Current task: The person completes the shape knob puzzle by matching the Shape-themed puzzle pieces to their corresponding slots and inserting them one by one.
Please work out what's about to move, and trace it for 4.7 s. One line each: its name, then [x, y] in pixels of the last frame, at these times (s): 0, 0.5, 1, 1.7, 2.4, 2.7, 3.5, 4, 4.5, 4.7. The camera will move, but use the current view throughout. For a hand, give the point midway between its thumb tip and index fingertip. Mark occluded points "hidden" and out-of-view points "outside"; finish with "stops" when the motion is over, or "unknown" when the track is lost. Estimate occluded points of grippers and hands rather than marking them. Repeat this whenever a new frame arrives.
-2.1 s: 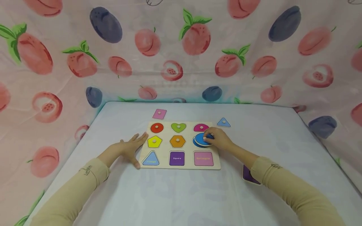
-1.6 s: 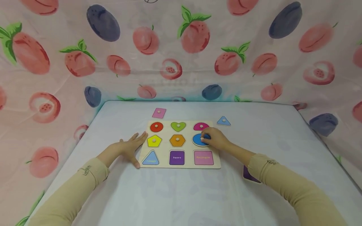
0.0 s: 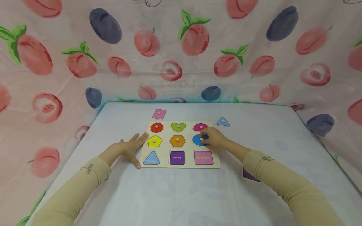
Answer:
right hand: [202, 140] [203, 140] [209, 135] [213, 128] [218, 120] [221, 121] [224, 121] [224, 119] [221, 120] [221, 120]

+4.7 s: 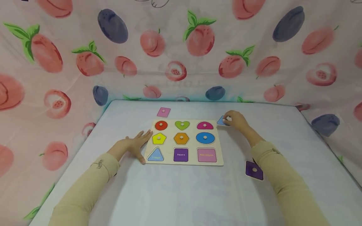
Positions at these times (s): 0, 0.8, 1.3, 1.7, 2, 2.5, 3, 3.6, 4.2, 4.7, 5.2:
light blue triangle puzzle piece: [223, 121] [205, 132] [190, 141] [179, 143] [171, 144] [162, 150] [156, 155] stops
right hand: [224, 121] [206, 132] [191, 141] [179, 143] [172, 144] [162, 150] [157, 153] [154, 155] [155, 155] [157, 152] [168, 148]

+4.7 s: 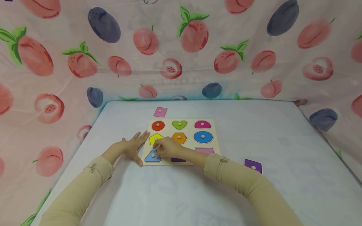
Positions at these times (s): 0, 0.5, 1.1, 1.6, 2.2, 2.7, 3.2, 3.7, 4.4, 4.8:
purple square puzzle piece: [253, 168] [253, 168] [253, 168] [253, 168] [253, 168] [253, 168] [253, 168] [253, 168] [246, 161] [238, 155]
right hand: [155, 152] [166, 148] [187, 145] [208, 143] [232, 150] [245, 155] [250, 164] [252, 168] [245, 162] [237, 156]

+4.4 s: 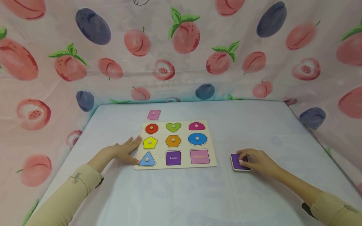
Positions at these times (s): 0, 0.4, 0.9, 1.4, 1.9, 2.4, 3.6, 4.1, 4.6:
purple square puzzle piece: [240, 162] [232, 156] [220, 150] [208, 147] [198, 146] [189, 147] [174, 157] stops
right hand: [240, 162] [231, 157] [219, 151] [207, 148] [198, 146] [188, 147] [174, 157] stops

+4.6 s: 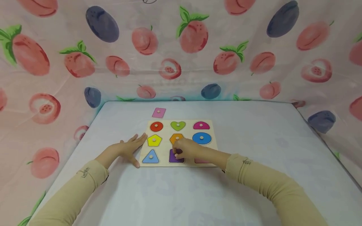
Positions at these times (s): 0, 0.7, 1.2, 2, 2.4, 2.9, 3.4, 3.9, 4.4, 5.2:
right hand: [176, 156] [173, 152] [167, 139] [157, 125] [152, 117] [152, 113] [155, 115] [157, 115] [159, 113] [164, 111]

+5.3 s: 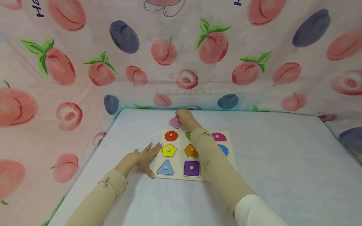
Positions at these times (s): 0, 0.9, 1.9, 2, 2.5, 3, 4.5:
pink rectangle puzzle piece: [176, 122] [188, 125] [205, 146] [208, 149] [215, 156] [223, 164] [220, 169]
right hand: [180, 118] [189, 124] [205, 144] [207, 147] [215, 155] [223, 164] [221, 170]

